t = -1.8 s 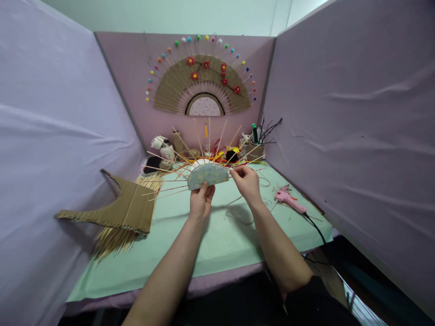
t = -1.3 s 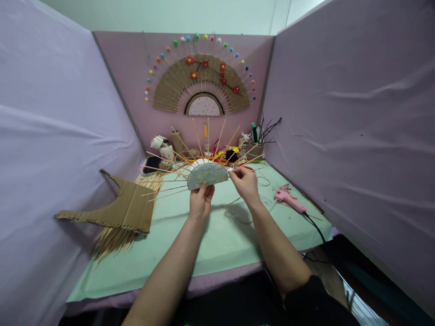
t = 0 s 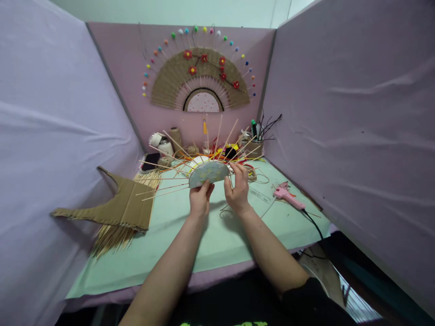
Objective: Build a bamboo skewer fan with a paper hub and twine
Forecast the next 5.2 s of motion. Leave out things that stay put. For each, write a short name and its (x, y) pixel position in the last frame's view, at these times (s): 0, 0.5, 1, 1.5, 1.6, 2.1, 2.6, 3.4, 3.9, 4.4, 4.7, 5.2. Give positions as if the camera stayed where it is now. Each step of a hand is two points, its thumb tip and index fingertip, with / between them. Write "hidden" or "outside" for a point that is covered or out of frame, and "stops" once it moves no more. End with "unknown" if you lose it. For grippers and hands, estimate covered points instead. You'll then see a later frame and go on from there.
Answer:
right hand: (228, 177)/(230, 163) (230, 178)/(228, 163) (229, 178)/(228, 165) (226, 180)/(226, 165) (226, 180)/(226, 166) (234, 176)/(234, 165) (235, 176)/(235, 166) (234, 176)/(235, 167) (233, 177)/(233, 167) (232, 178)/(232, 168) (233, 178)/(231, 169) (237, 177)/(236, 170)

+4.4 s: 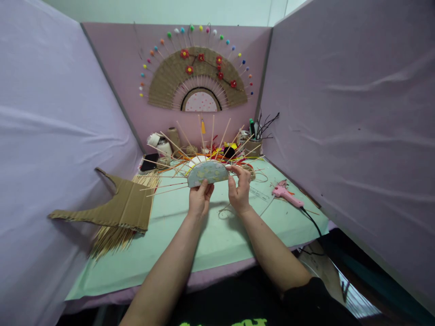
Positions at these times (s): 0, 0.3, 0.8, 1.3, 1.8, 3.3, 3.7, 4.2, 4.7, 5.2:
bamboo skewer fan with pale blue paper hub: (208, 173) (206, 172) (204, 172) (203, 171) (204, 172) (198, 170) (202, 170) (205, 171) stops
left hand: (208, 178)/(202, 176) (206, 177)/(200, 175) (204, 176)/(199, 175) (203, 176)/(197, 174) (205, 177)/(199, 175) (199, 175)/(193, 174) (201, 175)/(197, 174) (203, 176)/(200, 174) stops
right hand: (231, 177)/(230, 168) (231, 177)/(229, 168) (235, 177)/(235, 169) (230, 174)/(228, 174) (225, 175)/(226, 176) (233, 170)/(240, 170) (268, 182)/(270, 179) (308, 183)/(307, 184) (283, 190)/(287, 183) (281, 194)/(288, 193)

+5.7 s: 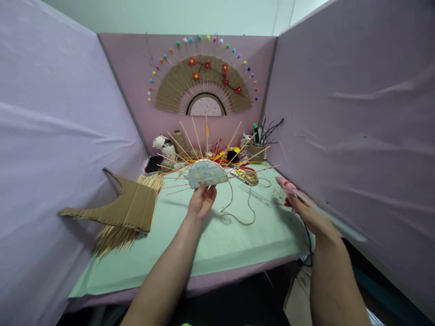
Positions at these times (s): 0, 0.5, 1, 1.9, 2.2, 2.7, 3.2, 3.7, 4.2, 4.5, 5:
pink hot glue gun: (289, 188) (272, 200) (248, 205) (253, 208) stops
length of jute twine: (231, 215) (232, 214) (230, 216) (228, 200) (225, 214) (226, 220) stops
long translucent glue stick: (330, 217) (359, 231) (308, 275) (315, 265) (317, 262) (317, 263) (317, 262) (318, 260) stops
right hand: (289, 192)/(283, 195) (280, 213)/(263, 208) (245, 226)/(237, 202) unknown

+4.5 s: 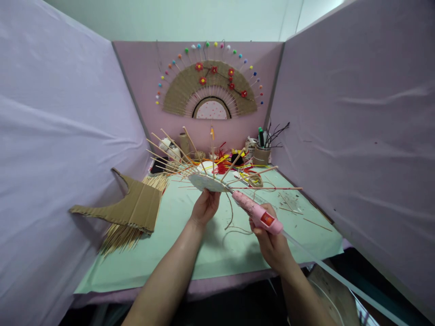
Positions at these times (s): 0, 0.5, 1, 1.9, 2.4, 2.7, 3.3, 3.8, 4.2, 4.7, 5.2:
pink hot glue gun: (258, 213) (258, 213) (258, 213) (259, 214) (260, 214) (260, 213) (281, 197) (286, 203) (290, 210) stops
length of jute twine: (230, 226) (230, 227) (230, 226) (230, 226) (230, 226) (230, 225) (233, 225) (233, 222) (233, 214) stops
long translucent glue stick: (326, 268) (326, 267) (327, 267) (326, 266) (327, 265) (327, 265) (303, 235) (266, 230) (270, 225) stops
right hand: (253, 223)/(251, 223) (252, 222)/(251, 223) (253, 223)/(253, 225) (254, 222)/(254, 227) (255, 223)/(256, 227) (256, 223)/(256, 226) (280, 203)/(282, 204) (276, 201)/(281, 196) (234, 189)/(240, 188) (241, 188)/(238, 188) (237, 190)/(234, 190)

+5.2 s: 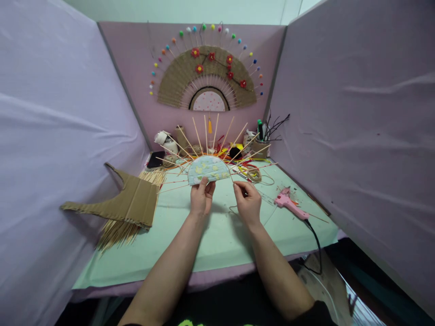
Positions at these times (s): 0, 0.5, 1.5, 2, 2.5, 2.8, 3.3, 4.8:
length of jute twine: (232, 207) (232, 208) (229, 213) (229, 214) (229, 214) (229, 214) (229, 216) (234, 219)
right hand: (236, 184)/(233, 184) (233, 185)/(230, 185) (233, 189)/(237, 178) (233, 188)/(234, 177) (234, 188)/(235, 176) (233, 188)/(236, 175) (235, 188)/(237, 177) (274, 191)/(275, 187)

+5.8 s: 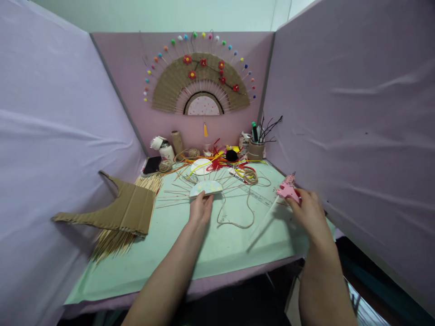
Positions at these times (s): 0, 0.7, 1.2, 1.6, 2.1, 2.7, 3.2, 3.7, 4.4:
pink hot glue gun: (287, 189) (246, 187) (244, 190) (242, 193) (239, 197) (238, 198) (253, 187) (226, 167) (226, 171)
length of jute twine: (229, 223) (223, 206) (223, 206) (223, 206) (223, 206) (223, 206) (223, 206) (223, 206) (226, 224)
long translucent glue stick: (263, 224) (229, 248) (221, 257) (226, 259) (218, 267) (221, 267) (237, 238) hidden hidden
left hand: (204, 192)/(204, 191) (245, 217)/(246, 230) (239, 221)/(238, 236) (241, 225)/(237, 221) (236, 227)/(233, 208) (234, 223)/(231, 206) (217, 205)/(210, 198) (204, 199)/(201, 196) (204, 190)/(203, 188)
right hand: (287, 196)/(291, 189) (252, 199)/(251, 188) (248, 204)/(248, 192) (245, 206)/(245, 196) (242, 211)/(240, 199) (241, 211)/(239, 199) (248, 197)/(252, 191) (220, 169)/(224, 171) (223, 171)/(226, 173)

